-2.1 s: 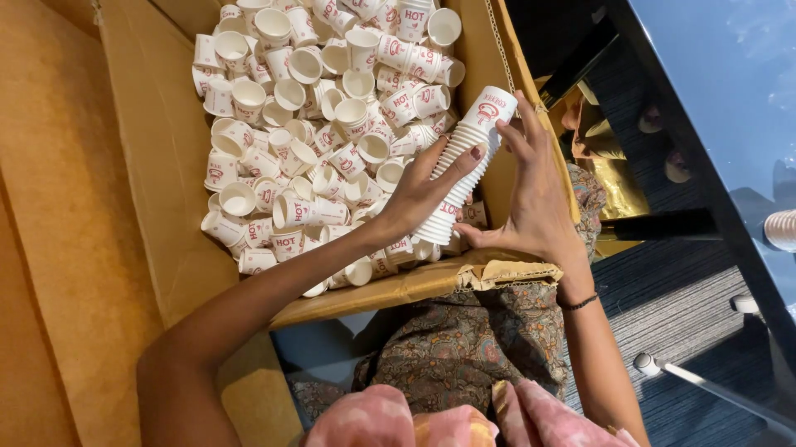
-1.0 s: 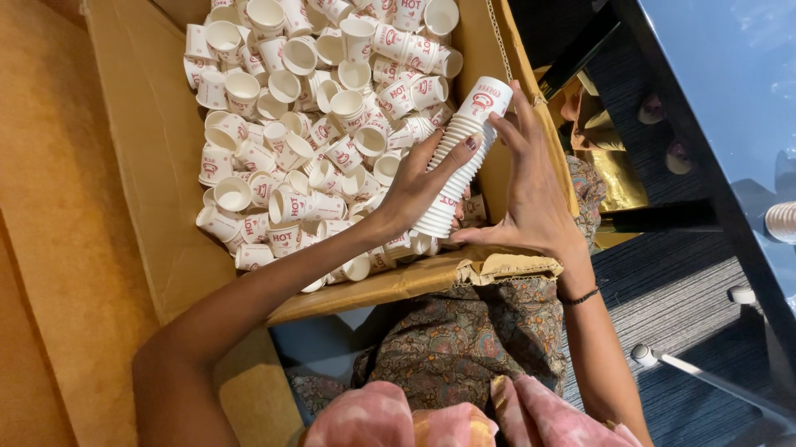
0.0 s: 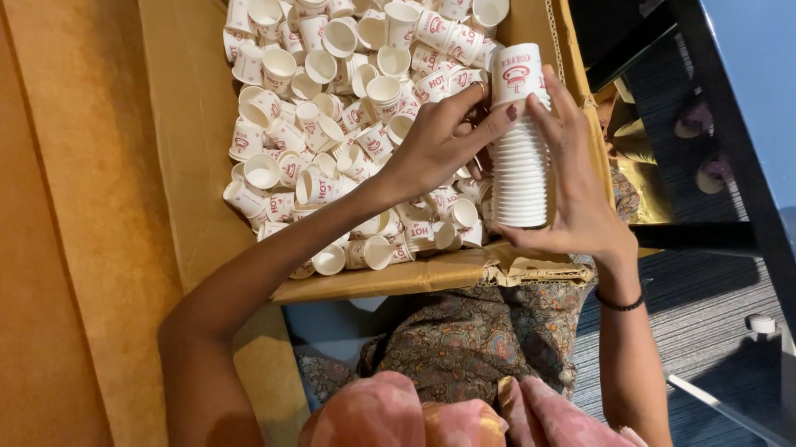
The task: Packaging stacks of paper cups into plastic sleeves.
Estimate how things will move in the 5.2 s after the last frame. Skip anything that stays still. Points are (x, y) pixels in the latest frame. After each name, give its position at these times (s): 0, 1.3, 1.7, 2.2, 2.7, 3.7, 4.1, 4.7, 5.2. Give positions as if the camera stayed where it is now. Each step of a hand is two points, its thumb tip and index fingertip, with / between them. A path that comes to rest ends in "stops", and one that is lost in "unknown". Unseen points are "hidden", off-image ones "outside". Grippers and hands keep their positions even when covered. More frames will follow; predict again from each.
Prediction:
tall stack of white paper cups: (520, 139) (638, 251) (690, 340) (671, 365) (700, 355) (664, 343) (637, 326) (601, 302) (608, 309)
clear plastic sleeve: hidden hidden hidden outside outside (645, 227) (666, 227) (671, 246) (636, 252)
left hand: (505, 117)/(509, 112) (350, 121)/(341, 89) (601, 109)/(598, 101) outside outside (618, 201)/(645, 217) (591, 258)/(611, 245) (574, 265)/(587, 251) (569, 272)/(584, 258)
right hand: (498, 234)/(554, 94) (737, 294)/(643, 213) (731, 377)/(703, 321) (694, 395)/(682, 349) (742, 403)/(713, 340) (738, 407)/(668, 317) (687, 379)/(641, 301) (575, 318)/(619, 294) (611, 333)/(618, 295)

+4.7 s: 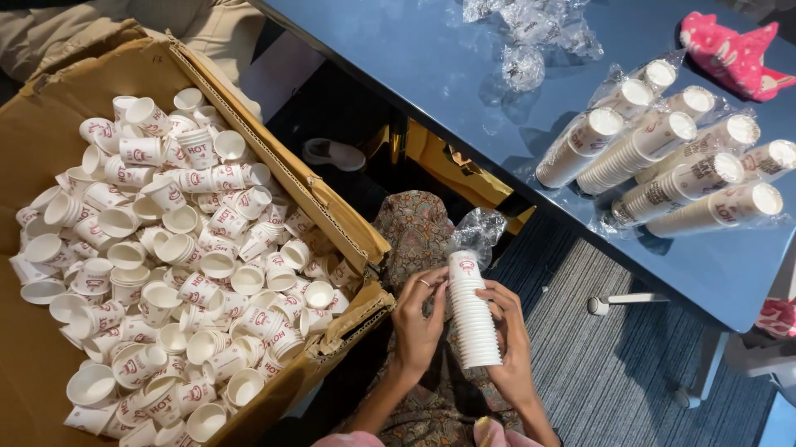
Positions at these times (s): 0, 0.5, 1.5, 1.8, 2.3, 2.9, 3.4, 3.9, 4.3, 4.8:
tall stack of white paper cups: (473, 309) (479, 308) (486, 308) (487, 308) (486, 302) (476, 301) (463, 305) (457, 303) (454, 312) (454, 310)
clear plastic sleeve: (476, 236) (462, 254) (451, 265) (449, 266) (485, 254) (466, 280) (454, 294) (467, 312) (461, 318) (459, 313)
left hand: (443, 288)/(443, 271) (449, 294)/(449, 276) (448, 306)/(450, 297) (453, 305)/(456, 299) (463, 309)/(465, 307) (475, 331)/(476, 331) (466, 336)/(470, 331) (477, 362)/(485, 353) (483, 370)/(492, 364) (471, 328)/(468, 289)
right hand: (462, 337)/(481, 293) (487, 333)/(491, 289) (499, 333)/(486, 280) (504, 329)/(490, 285) (496, 334)/(507, 294) (500, 317)/(502, 299) (478, 326)/(472, 294) (476, 320)/(488, 292) (477, 319)/(476, 299) (489, 337)/(481, 309)

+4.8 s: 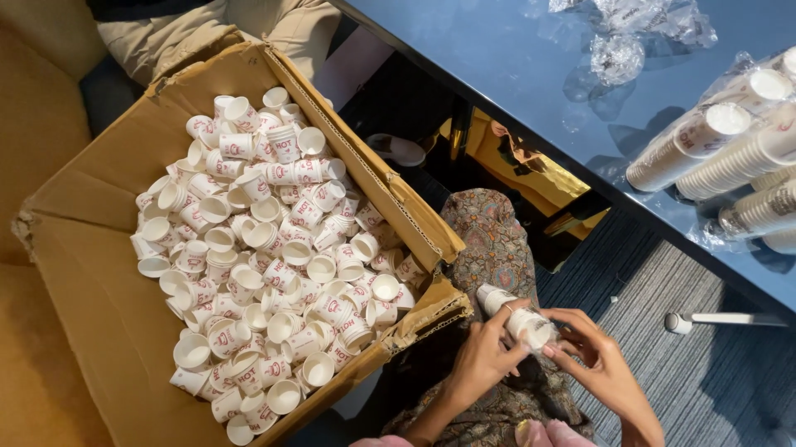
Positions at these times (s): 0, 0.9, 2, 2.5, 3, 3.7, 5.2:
tall stack of white paper cups: (515, 318) (555, 320) outside outside outside outside hidden
clear plastic sleeve: (520, 322) (556, 324) outside outside outside outside hidden
plastic-wrapped stack of paper cups: (687, 147) (687, 147) (687, 147) (675, 167) outside outside hidden
left hand: (531, 337)/(529, 296) (518, 359)/(543, 336) unknown
right hand: (550, 349)/(542, 318) (564, 348)/(551, 316) (767, 254)/outside (620, 188)/(693, 184) (764, 269)/outside outside (312, 263)/(311, 234)

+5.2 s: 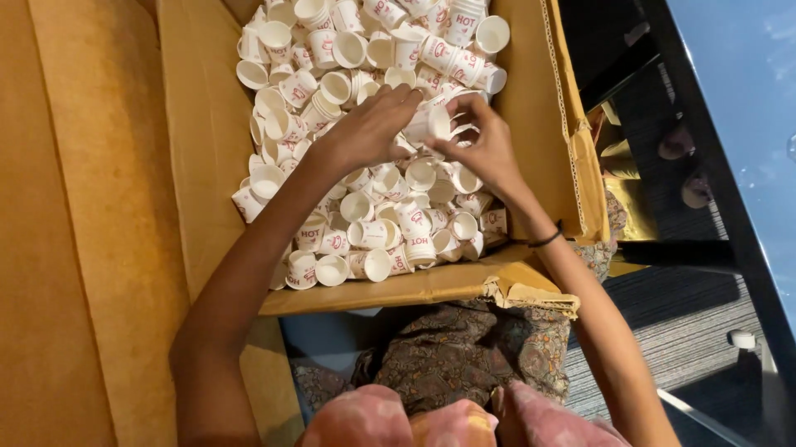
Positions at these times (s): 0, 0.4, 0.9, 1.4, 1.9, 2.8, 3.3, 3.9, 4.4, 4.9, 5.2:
stack of nested white paper cups: (425, 124) (458, 130) (465, 147) (470, 149) (470, 148) (477, 124) (431, 114) (458, 112) (448, 112) (438, 120) (425, 137)
left hand: (402, 154)/(417, 88) (470, 155)/(479, 106) (468, 177)/(487, 121) (475, 181)/(489, 124) (469, 178)/(475, 134) (461, 144)/(464, 106) (434, 142)/(431, 100) (466, 137)/(460, 94) (452, 127)/(458, 91) (464, 105)/(467, 108) (447, 141)/(432, 123)
right hand: (431, 144)/(447, 114) (465, 144)/(463, 120) (482, 157)/(460, 121) (492, 158)/(461, 134) (493, 157)/(456, 133) (489, 135)/(488, 128) (445, 183)/(436, 160) (506, 122)/(487, 123) (464, 146)/(480, 124) (480, 175)/(486, 173) (481, 159)/(479, 134)

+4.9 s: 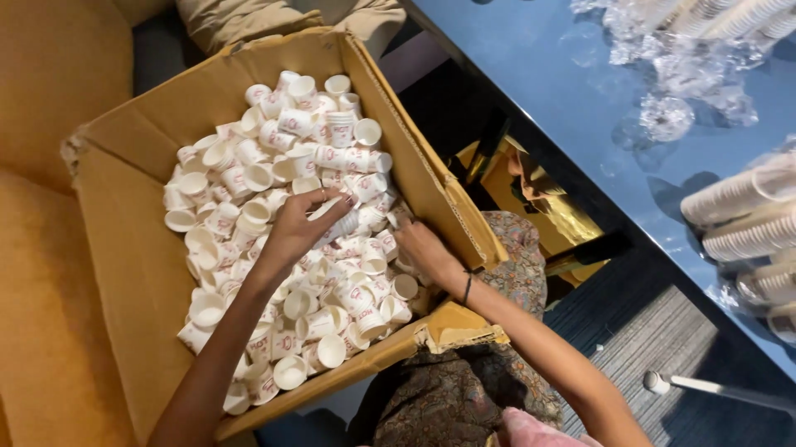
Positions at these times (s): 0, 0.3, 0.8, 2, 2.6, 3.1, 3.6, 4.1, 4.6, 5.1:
stack of nested white paper cups: (333, 220) (336, 233) (374, 231) (324, 226) (349, 224) (328, 232) (334, 223) (344, 209) (322, 211) (329, 240)
left hand: (347, 203)/(355, 202) (353, 231)/(340, 220) (383, 250)/(372, 206) (339, 245)/(329, 199) (358, 240)/(355, 203) (333, 250)/(321, 220) (346, 243)/(335, 201) (357, 226)/(354, 173) (339, 220)/(332, 185) (348, 245)/(350, 213)
right hand: (413, 241)/(418, 238) (398, 231)/(386, 213) (385, 236)/(383, 214) (393, 220)/(393, 209) (393, 207)/(383, 194) (389, 213)/(366, 191) (396, 212)/(395, 208) (371, 210)/(371, 215) (414, 293)/(413, 259) (393, 254)/(399, 241)

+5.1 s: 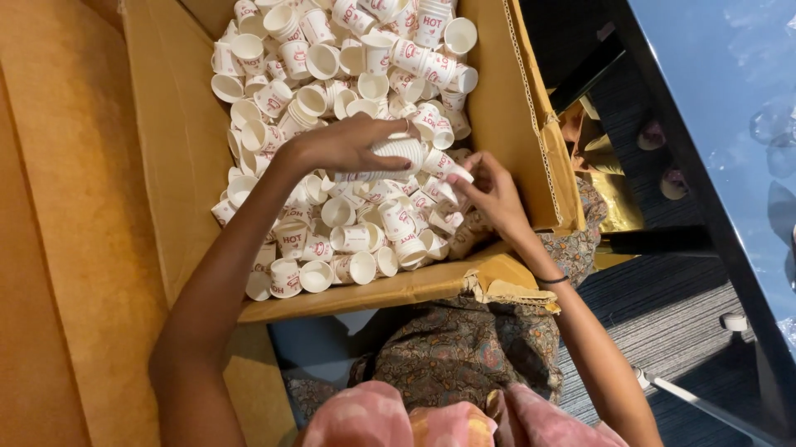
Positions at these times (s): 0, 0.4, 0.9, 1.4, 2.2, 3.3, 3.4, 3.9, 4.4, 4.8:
stack of nested white paper cups: (388, 156) (427, 189) (429, 168) (419, 167) (413, 178) (383, 170) (392, 177) (402, 189) (373, 147) (399, 153)
white paper cup with red print: hidden hidden hidden hidden hidden (452, 189) (471, 165) hidden hidden hidden
left hand: (411, 168)/(417, 132) (440, 201)/(436, 160) (444, 180)/(459, 142) (442, 175)/(457, 142) (441, 187)/(447, 123) (420, 168)/(433, 133) (424, 177)/(439, 137) (436, 186)/(452, 126) (402, 137)/(431, 89) (420, 135)/(429, 85)
right hand: (446, 192)/(455, 179) (480, 153)/(468, 136) (454, 185)/(452, 166) (444, 239)/(434, 211) (477, 176)/(456, 170) (444, 204)/(450, 180) (467, 172)/(463, 154) (476, 193)/(450, 142) (390, 213)/(385, 196) (477, 138)/(455, 139)

